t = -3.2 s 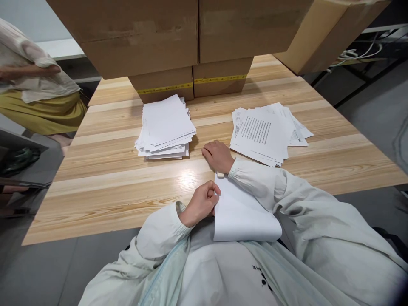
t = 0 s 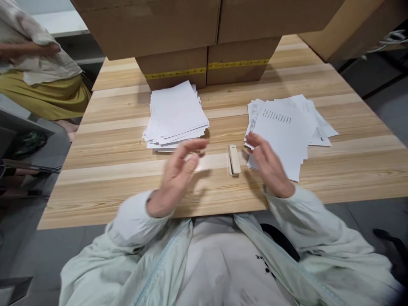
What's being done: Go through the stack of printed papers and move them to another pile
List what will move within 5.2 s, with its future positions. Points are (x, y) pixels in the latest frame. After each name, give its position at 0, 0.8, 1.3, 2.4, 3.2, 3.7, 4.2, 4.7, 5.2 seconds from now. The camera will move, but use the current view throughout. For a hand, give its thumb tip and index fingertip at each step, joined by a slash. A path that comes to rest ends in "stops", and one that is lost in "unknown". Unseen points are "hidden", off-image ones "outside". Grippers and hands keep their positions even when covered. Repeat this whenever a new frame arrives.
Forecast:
blank-faced white paper set: (178, 110) (178, 110) (173, 112) (169, 108) (169, 108) (169, 108) (192, 141) (214, 165) (190, 153)
left hand: (202, 156)/(205, 148) (144, 110)/(141, 107) unknown

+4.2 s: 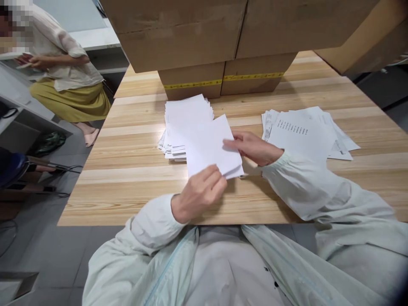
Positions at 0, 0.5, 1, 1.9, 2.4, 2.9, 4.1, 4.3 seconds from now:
blank-faced white paper set: (212, 150) (232, 173) (210, 162) (219, 172) (202, 171) (208, 177) (232, 186) (230, 182)
left hand: (224, 181)/(228, 189) (193, 172)/(196, 163) (192, 166)/(180, 156) (201, 170)/(191, 158) unknown
right hand: (221, 137)/(221, 145) (245, 171)/(241, 164) (249, 206)/(232, 156) (258, 203)/(224, 174) (225, 188)/(219, 191) (236, 187)/(222, 185) (241, 186)/(238, 181) (245, 184)/(240, 179)

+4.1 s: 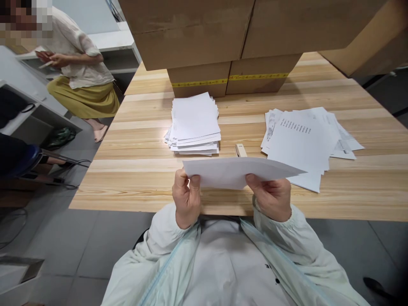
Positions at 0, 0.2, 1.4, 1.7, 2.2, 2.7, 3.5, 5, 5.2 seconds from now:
blank-faced white paper set: (233, 172) (231, 168) (225, 175) (226, 171) (262, 213) (275, 206) (277, 209) (281, 208) (280, 191)
left hand: (195, 174)/(196, 174) (196, 173)/(197, 174) (196, 174)/(194, 171) (197, 174)/(196, 175) (234, 203)/(236, 188) (246, 194)/(246, 187) (247, 190)/(247, 184) (239, 202)/(244, 206) (245, 190)/(251, 193)
right hand: (242, 175)/(239, 170) (245, 173)/(240, 169) (233, 175)/(233, 172) (241, 175)/(238, 174) (279, 204)/(277, 189) (292, 191)/(287, 178) (242, 134)/(238, 139) (302, 190)/(304, 158) (306, 201)/(297, 179)

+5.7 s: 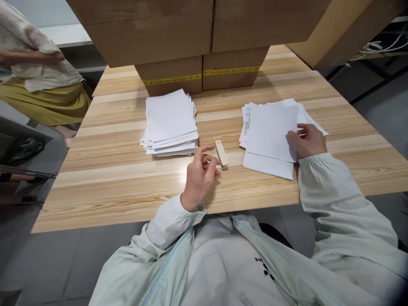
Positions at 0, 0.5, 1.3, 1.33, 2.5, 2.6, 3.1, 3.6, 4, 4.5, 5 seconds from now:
blank-faced white paper set: (266, 150) (276, 125) (278, 119) stops
blank-faced white paper set: (170, 116) (170, 116) (170, 113) (170, 113) (168, 113) (168, 112) (168, 113) (167, 113) (168, 113) (190, 135) (204, 153)
left hand: (214, 159)/(212, 149) (190, 144)/(192, 140) (181, 135)/(180, 131) (181, 135)/(180, 131) (179, 131)/(181, 129) (178, 131)/(181, 129) (179, 131)/(181, 130) (180, 131)/(182, 131) (172, 128)/(174, 129) (200, 170)/(207, 172) (164, 160)/(155, 155)

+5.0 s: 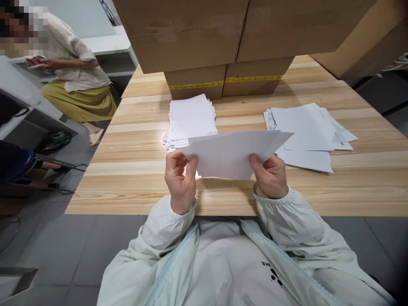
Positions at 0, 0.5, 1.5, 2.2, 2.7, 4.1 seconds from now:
blank-faced white paper set: (229, 154) (229, 162) (230, 169) (261, 207) (264, 200) (263, 208)
left hand: (195, 157)/(186, 152) (195, 155)/(188, 156) (208, 163)/(202, 153) (239, 194)/(233, 180) (243, 193)/(244, 184) (245, 193)/(248, 185)
right hand: (251, 157)/(244, 151) (250, 165)/(244, 161) (241, 170)/(238, 165) (282, 194)/(287, 175) (285, 183)/(286, 167) (222, 145)/(221, 150)

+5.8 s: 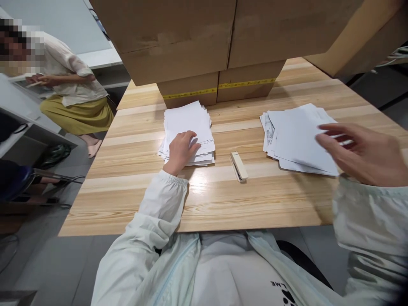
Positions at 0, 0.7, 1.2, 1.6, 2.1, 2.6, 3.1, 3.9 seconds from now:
left hand: (196, 144)/(195, 138) (199, 142)/(195, 136) (198, 141)/(195, 138) (188, 138)/(189, 127) (183, 137)/(179, 120) (195, 138)/(192, 134) (197, 139)/(192, 135) (193, 138)/(192, 136)

